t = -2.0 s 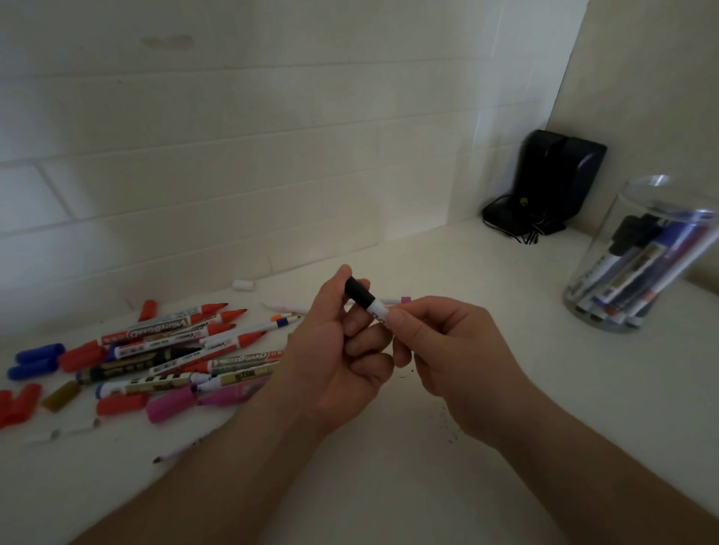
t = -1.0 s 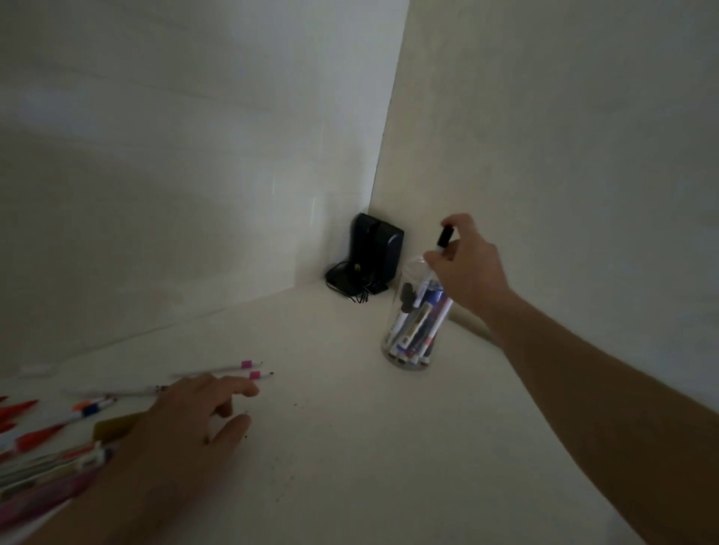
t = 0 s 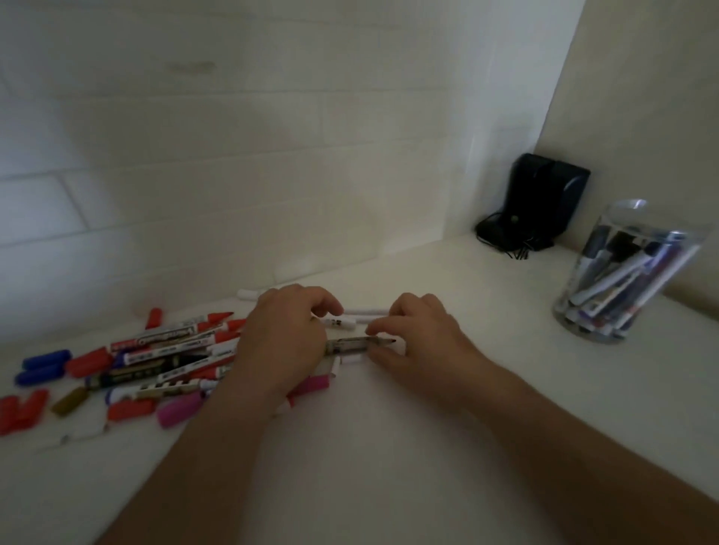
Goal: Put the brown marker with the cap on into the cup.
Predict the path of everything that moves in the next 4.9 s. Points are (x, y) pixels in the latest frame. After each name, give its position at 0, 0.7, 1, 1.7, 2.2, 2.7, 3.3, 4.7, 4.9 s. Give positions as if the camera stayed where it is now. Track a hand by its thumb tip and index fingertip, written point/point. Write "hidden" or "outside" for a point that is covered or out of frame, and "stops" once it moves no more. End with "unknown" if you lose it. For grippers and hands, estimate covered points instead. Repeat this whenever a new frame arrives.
gold-brown marker: (343, 346) (449, 302) (421, 318) (260, 387) (269, 357) (267, 395) (290, 377) outside outside
gold-brown marker cap: (70, 401) (70, 401) (70, 401) (70, 401) (53, 381) (212, 313) (249, 316) (698, 104) (674, 204)
left hand: (301, 325)/(340, 313) (240, 287)/(266, 252) (181, 237)/(171, 183) (26, 416)/(37, 393) (62, 377)/(66, 376) (198, 312)/(221, 297) (238, 316)/(255, 298) (580, 325)/(581, 290) (546, 353)/(557, 325)
right hand: (371, 341)/(365, 327) (457, 283)/(451, 260) (435, 305)/(431, 272) (272, 388)/(260, 387) (280, 352)/(250, 351) (278, 390)/(245, 408) (294, 364)/(269, 386) outside (713, 182)/outside

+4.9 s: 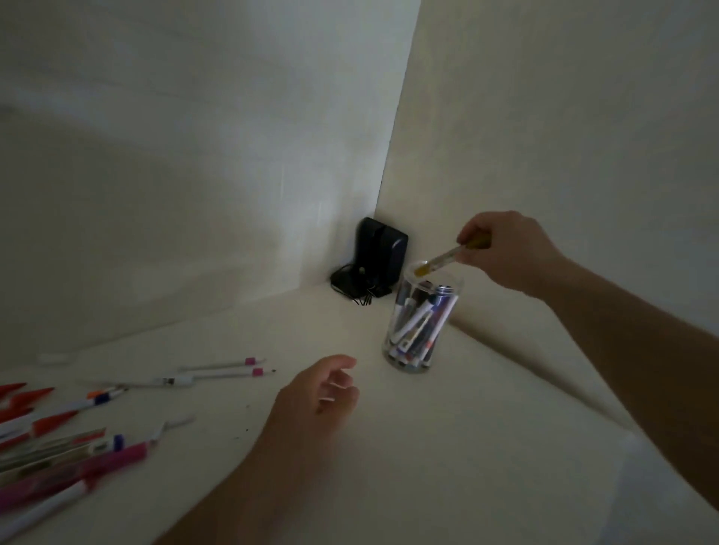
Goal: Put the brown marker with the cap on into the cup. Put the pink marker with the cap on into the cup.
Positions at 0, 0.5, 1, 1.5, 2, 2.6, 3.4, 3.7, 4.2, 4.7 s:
gold-brown marker: (452, 255) (408, 299) (334, 331) stops
gold-brown marker cap: (422, 270) (386, 295) (353, 318) stops
clear plastic cup: (422, 318) (422, 318) (426, 319) (436, 292) (407, 315) (380, 332) (370, 327) stops
thin white marker with pink band: (230, 374) (230, 374) (230, 374) (230, 374) (230, 374) (230, 374) (215, 381) (265, 390) (290, 338) (279, 344)
small white marker cap: (180, 421) (180, 421) (180, 421) (180, 421) (180, 421) (180, 421) hidden hidden (222, 345) (223, 346)
left hand: (355, 387)/(361, 363) (341, 376)/(347, 354) (345, 376)/(353, 364) (347, 386)/(355, 365) (341, 386)/(348, 361) (349, 386)/(341, 342) (169, 410)/(172, 399) (203, 399)/(198, 399) (211, 343)/(221, 335) (213, 344)/(225, 341)
right hand: (452, 254)/(460, 243) (414, 275)/(417, 277) (399, 258)/(421, 244) (401, 283)/(405, 217) (384, 292)/(403, 223) (356, 325)/(371, 252) (229, 379)/(222, 374) (261, 383)/(243, 358) (300, 337)/(300, 331) (291, 341)/(289, 336)

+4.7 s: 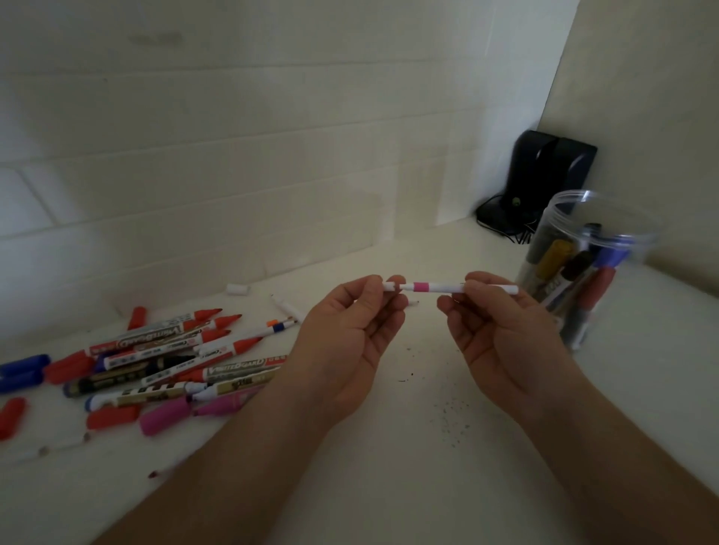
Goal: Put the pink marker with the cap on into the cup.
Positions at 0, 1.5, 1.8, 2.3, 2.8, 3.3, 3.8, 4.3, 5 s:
thin white marker with pink band: (455, 288) (451, 298) (448, 304) (451, 297) (392, 351) (408, 358) stops
thin white marker with pink band: (377, 304) (377, 304) (377, 304) (377, 304) (377, 304) (378, 284) (468, 282) (458, 281) (464, 277)
small white marker cap: (389, 287) (388, 308) (387, 313) (397, 324) (424, 342) (452, 361) stops
small white marker cap: hidden hidden hidden hidden hidden hidden (375, 302) (369, 284) (394, 294)
left hand: (379, 284)/(391, 281) (400, 308)/(384, 269) (401, 313)/(390, 274) (415, 339)/(409, 312) (350, 360)/(316, 364) (348, 316)/(334, 323) (368, 304)/(380, 296) (360, 283)/(375, 261) (384, 300)/(392, 286)
right hand: (465, 284)/(464, 278) (459, 293)/(452, 288) (454, 300)/(446, 295) (465, 278)/(454, 283) (381, 354)/(391, 341) (382, 282)/(384, 285) (475, 274)/(496, 231) (470, 268)/(495, 245) (461, 271)/(502, 247)

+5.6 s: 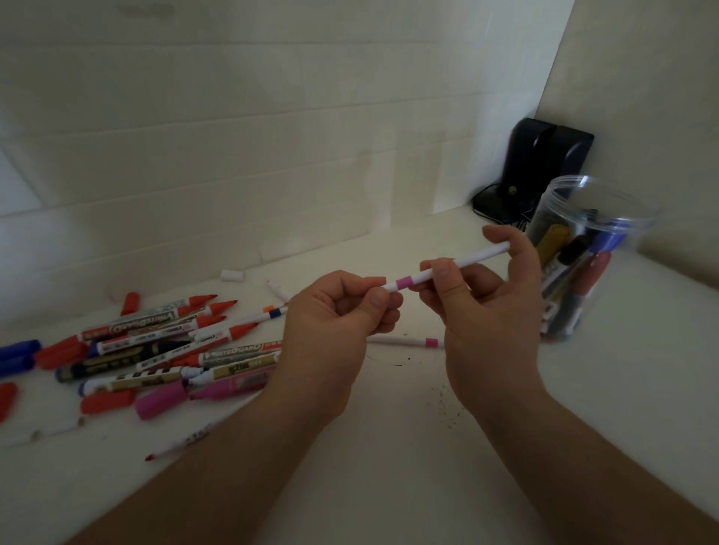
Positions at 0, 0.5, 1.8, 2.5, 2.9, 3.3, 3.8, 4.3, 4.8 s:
clear plastic cup: (580, 256) (580, 256) (580, 256) (584, 279) (577, 285) (586, 246) (576, 242) (558, 249) (532, 254)
thin white marker with pink band: (404, 340) (404, 340) outside (635, 244) (566, 287) (557, 274) (547, 259) (538, 266) (530, 264)
thin white marker with pink band: (447, 267) (446, 278) outside (593, 261) (532, 291) (541, 283) (552, 274) (554, 272) (549, 281)
small white marker cap: (449, 345) (449, 345) outside hidden hidden hidden hidden hidden hidden
small white marker cap: (388, 288) (434, 260) hidden hidden hidden hidden hidden hidden hidden
left hand: (379, 294)/(385, 285) (389, 320)/(388, 299) (521, 349)/(518, 283) (608, 281)/(568, 206) (573, 261)/(557, 229) (590, 275)/(611, 187) (540, 249)/(504, 183) (232, 220)/(240, 199) (184, 234)/(183, 217)
right hand: (445, 262)/(479, 231) (447, 291)/(438, 245) outside (609, 197)/(614, 195) (695, 110)/(660, 108) (574, 293)/(604, 147) (554, 261)/(600, 188) (563, 242)/(596, 211) (311, 372)/(297, 360)

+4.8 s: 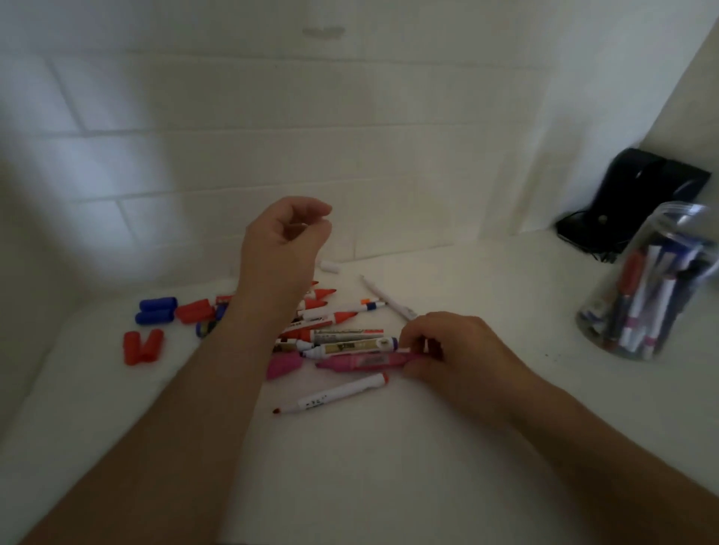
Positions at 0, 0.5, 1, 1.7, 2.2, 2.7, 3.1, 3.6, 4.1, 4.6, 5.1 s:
pink highlighter: (365, 362) (410, 336) (437, 309) (435, 319) (482, 291) (472, 313) (479, 321) (492, 305) (487, 304) (490, 307) outside
pink highlighter cap: (284, 365) (284, 365) (317, 314) (308, 267) (376, 279) (388, 292) (411, 300) (433, 287) (432, 283) (438, 287) outside
white marker with blue end: (351, 348) (351, 348) (379, 337) (437, 359) stops
left hand: (321, 226)/(327, 212) (285, 344)/(276, 340) (312, 314)/(309, 306) (298, 272)/(312, 256) (367, 285)/(381, 274) (377, 290)/(391, 283) (409, 302)/(418, 291) (423, 270)/(437, 286) (428, 265)/(438, 284) (439, 273)/(448, 286) (460, 316)/(480, 301)
right hand: (408, 366)/(401, 352) (439, 355)/(429, 340) (453, 331)/(447, 321) (456, 331)/(445, 328) (499, 297)/(492, 313) (473, 314)/(468, 320) (467, 316)/(466, 315) (480, 303)/(482, 306) (474, 306)/(480, 301) (485, 307)/(485, 311) outside

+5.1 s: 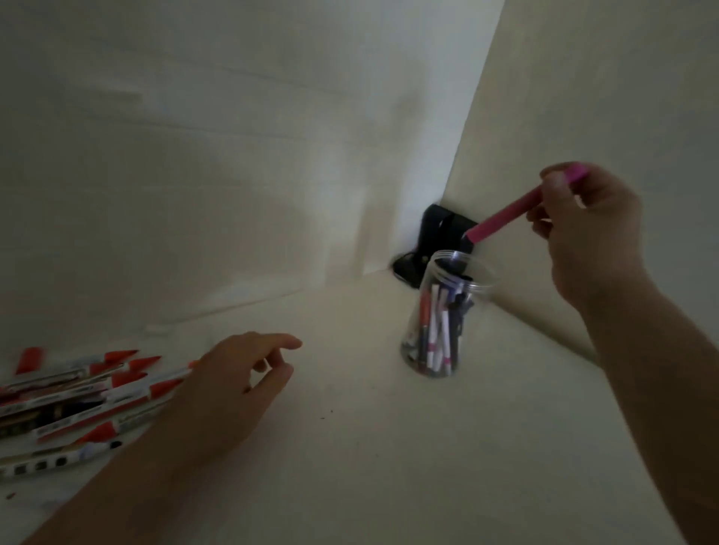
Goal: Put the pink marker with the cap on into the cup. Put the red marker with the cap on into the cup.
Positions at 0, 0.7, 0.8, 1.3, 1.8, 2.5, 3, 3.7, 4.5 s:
pink highlighter: (519, 208) (524, 248) (530, 251) (497, 252) (477, 311) hidden hidden (452, 330) (452, 330)
pink highlighter cap: (571, 175) (565, 280) (566, 282) (540, 213) hidden hidden hidden (460, 314) (460, 314)
slim white marker with red tip: (32, 520) (32, 520) (32, 520) (32, 520) (32, 520) outside (121, 434) (267, 357) (274, 358)
red marker cap: outside outside outside outside outside outside (30, 477) (214, 321) (214, 327)
left hand: (286, 366)/(301, 349) (286, 373)/(299, 355) (289, 374)/(302, 358) (287, 378)/(301, 363) (297, 386)/(310, 370) outside/(16, 407) (52, 481)/(56, 461) (208, 320)/(208, 308) (205, 323)/(208, 306)
right hand: (549, 177)/(539, 179) (495, 209)/(505, 207) (500, 230)/(512, 230) (513, 232)/(520, 212) (472, 264)/(492, 279) (114, 503)/(121, 467) (195, 418)/(170, 396) (277, 353)/(278, 347) (282, 353)/(284, 347)

